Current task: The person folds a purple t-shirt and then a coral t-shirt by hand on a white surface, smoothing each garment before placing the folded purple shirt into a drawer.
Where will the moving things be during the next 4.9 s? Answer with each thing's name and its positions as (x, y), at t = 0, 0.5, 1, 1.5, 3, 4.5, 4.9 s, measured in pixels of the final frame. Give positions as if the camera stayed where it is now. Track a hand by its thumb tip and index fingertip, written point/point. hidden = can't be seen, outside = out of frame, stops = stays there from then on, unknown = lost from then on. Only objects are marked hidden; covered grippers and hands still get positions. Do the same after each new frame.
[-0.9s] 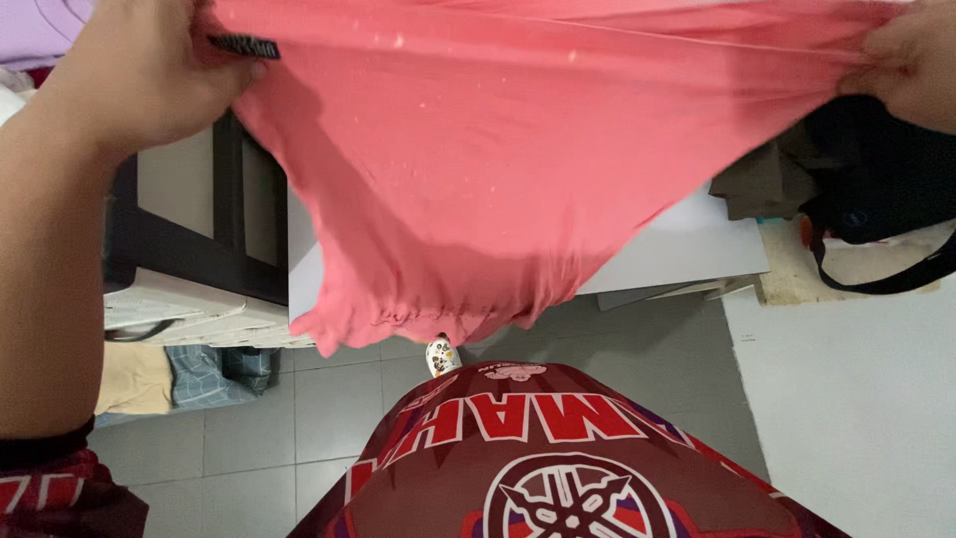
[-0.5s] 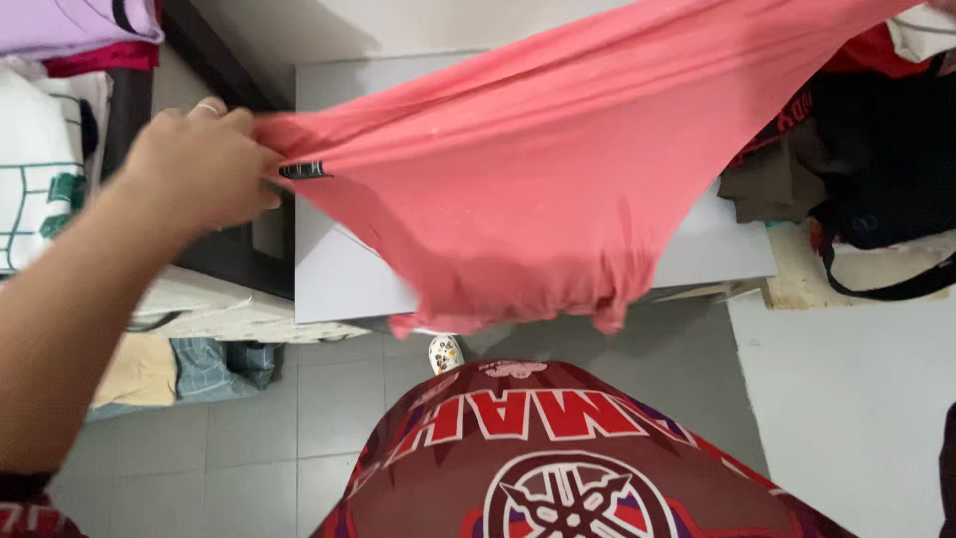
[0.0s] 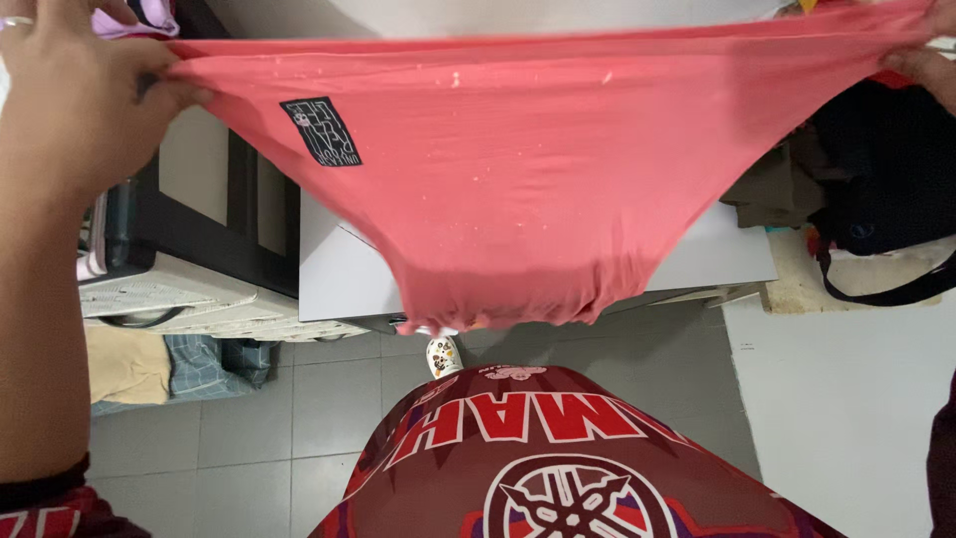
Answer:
coral t-shirt: (515, 187) (509, 189) (496, 240) (500, 247) (503, 254) stops
left hand: (181, 102)/(156, 78) (187, 20)/(193, 13) (210, 96)/(228, 97) (254, 103)/(255, 74) (488, 224)/(484, 184) (429, 194)/(407, 153) (428, 194)/(404, 152)
right hand: (848, 58)/(857, 50) (898, 60)/(888, 52) (849, 93)/(840, 97) (743, 89)/(737, 72) (523, 237)/(516, 208) (530, 231)/(528, 187) (584, 164)/(601, 130)

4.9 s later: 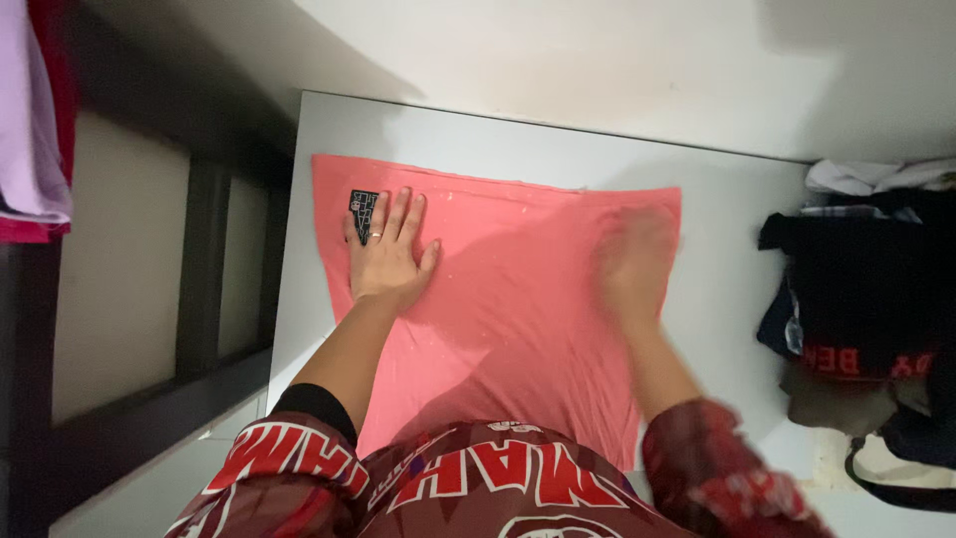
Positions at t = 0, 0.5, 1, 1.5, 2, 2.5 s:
left hand: (434, 244)/(417, 194) (432, 241)/(419, 193) (433, 246)/(418, 194) (392, 215)/(372, 169) (454, 313)/(449, 269) (469, 351)/(465, 299)
right hand: (608, 241)/(633, 209) (643, 237)/(663, 204) (632, 249)/(696, 212) (634, 246)/(700, 210) (511, 338)/(512, 304) (502, 358)/(512, 319)

